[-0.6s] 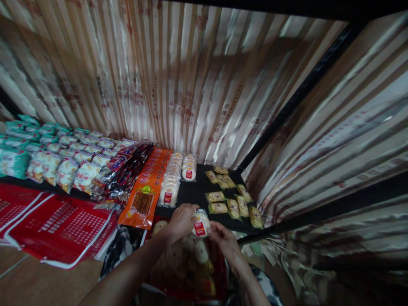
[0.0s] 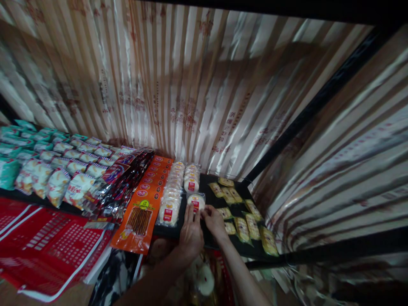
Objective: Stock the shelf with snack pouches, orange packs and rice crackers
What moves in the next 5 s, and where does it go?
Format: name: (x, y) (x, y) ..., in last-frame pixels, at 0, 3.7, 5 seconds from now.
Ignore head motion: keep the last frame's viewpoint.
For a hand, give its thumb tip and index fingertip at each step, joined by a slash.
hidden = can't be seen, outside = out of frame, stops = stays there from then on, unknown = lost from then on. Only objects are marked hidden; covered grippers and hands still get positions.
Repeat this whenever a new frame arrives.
white rice cracker packet with red label: (196, 204) (190, 191) (190, 191)
white rice cracker packet with red label: hidden (192, 278) (195, 212)
left hand: (195, 228)/(198, 209) (190, 251)/(190, 251) (195, 240)/(199, 218)
right hand: (202, 210)/(200, 211) (199, 293)/(197, 274) (200, 215)/(199, 212)

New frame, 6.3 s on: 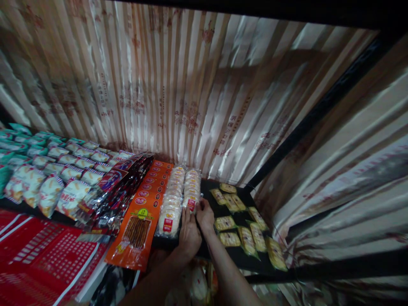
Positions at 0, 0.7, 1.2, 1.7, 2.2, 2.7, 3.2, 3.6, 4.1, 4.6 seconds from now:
white rice cracker packet with red label: hidden hidden hidden hidden (204, 291) (207, 280) (202, 242) (193, 220) (191, 213) (190, 211)
left hand: (193, 229)/(192, 211) (198, 229)/(199, 218) (195, 298)/(204, 287) outside/(197, 297) (194, 291)/(199, 270) (197, 276)/(201, 273) (194, 263)/(194, 237) (190, 248)/(193, 224) (190, 241)/(191, 218) (190, 239)/(190, 217)
right hand: (199, 204)/(199, 200) (201, 217)/(203, 207) (203, 287)/(197, 277) outside/(194, 304) (219, 291)/(219, 295) (217, 290)/(214, 281) (209, 246)/(209, 243) (201, 223)/(200, 222) (198, 215)/(196, 213) (198, 213)/(198, 210)

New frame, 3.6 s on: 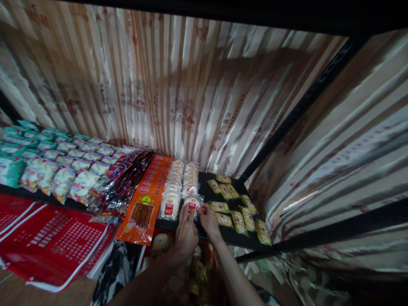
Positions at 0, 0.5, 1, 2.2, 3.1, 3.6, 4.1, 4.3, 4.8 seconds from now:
white rice cracker packet with red label: (192, 206) (190, 200) stops
white rice cracker packet with red label: hidden hidden hidden hidden (189, 275) (191, 262) (195, 246) (195, 232) (192, 210)
left hand: (190, 228)/(192, 208) (190, 223)/(190, 204) (190, 221)/(189, 204) (166, 274)/(170, 257) (185, 275)/(187, 271) (186, 255)/(187, 258) (188, 244)/(190, 236) (187, 235)/(187, 220) (188, 232)/(192, 213)
right hand: (199, 207)/(198, 207) (197, 201)/(195, 200) (196, 199)/(196, 198) (178, 278)/(178, 267) (192, 265)/(190, 266) (200, 256)/(200, 258) (200, 251)/(198, 247) (201, 237)/(199, 235) (196, 212)/(195, 215)

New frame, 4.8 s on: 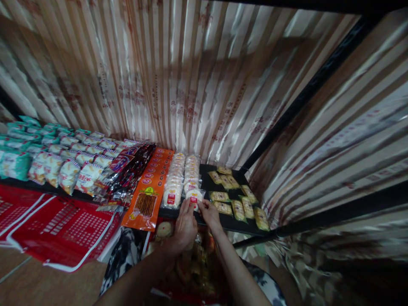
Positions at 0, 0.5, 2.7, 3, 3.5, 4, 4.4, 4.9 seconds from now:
white rice cracker packet with red label: hidden hidden hidden (199, 242) (200, 241) (196, 230) (197, 208) (191, 200)
left hand: (190, 219)/(193, 203) (190, 215)/(193, 199) (185, 252)/(191, 249) (186, 243)/(192, 234) (192, 239)/(192, 231) (190, 233)/(187, 233) (186, 231)/(190, 220) (187, 222)/(192, 210)

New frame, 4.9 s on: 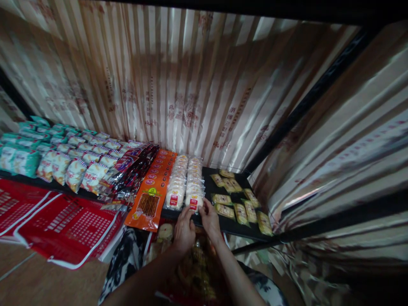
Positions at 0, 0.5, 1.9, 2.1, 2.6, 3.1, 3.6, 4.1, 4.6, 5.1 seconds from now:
white rice cracker packet with red label: hidden hidden hidden (179, 254) (192, 241) (196, 245) (189, 228) (196, 213) (196, 205) (196, 202)
left hand: (189, 224)/(195, 212) (188, 224)/(195, 212) (171, 256)/(175, 250) (168, 257)/(170, 250) (183, 243)/(181, 228) (188, 251)/(191, 224) (184, 234)/(179, 222) (187, 224)/(192, 214) (188, 220)/(193, 210) unknown
right hand: (201, 206)/(201, 200) (200, 207)/(202, 201) (175, 259)/(171, 253) unknown

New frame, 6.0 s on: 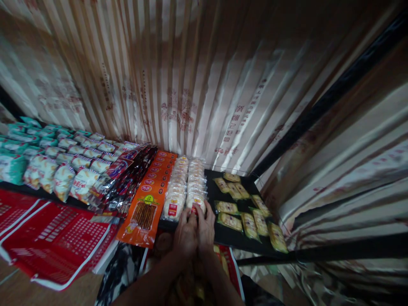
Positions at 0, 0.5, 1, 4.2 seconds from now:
left hand: (195, 224)/(196, 209) (185, 224)/(186, 211) (179, 221)/(181, 207) outside
right hand: (196, 216)/(195, 204) (194, 214)/(194, 204) (194, 214)/(194, 204) (188, 274)/(185, 267)

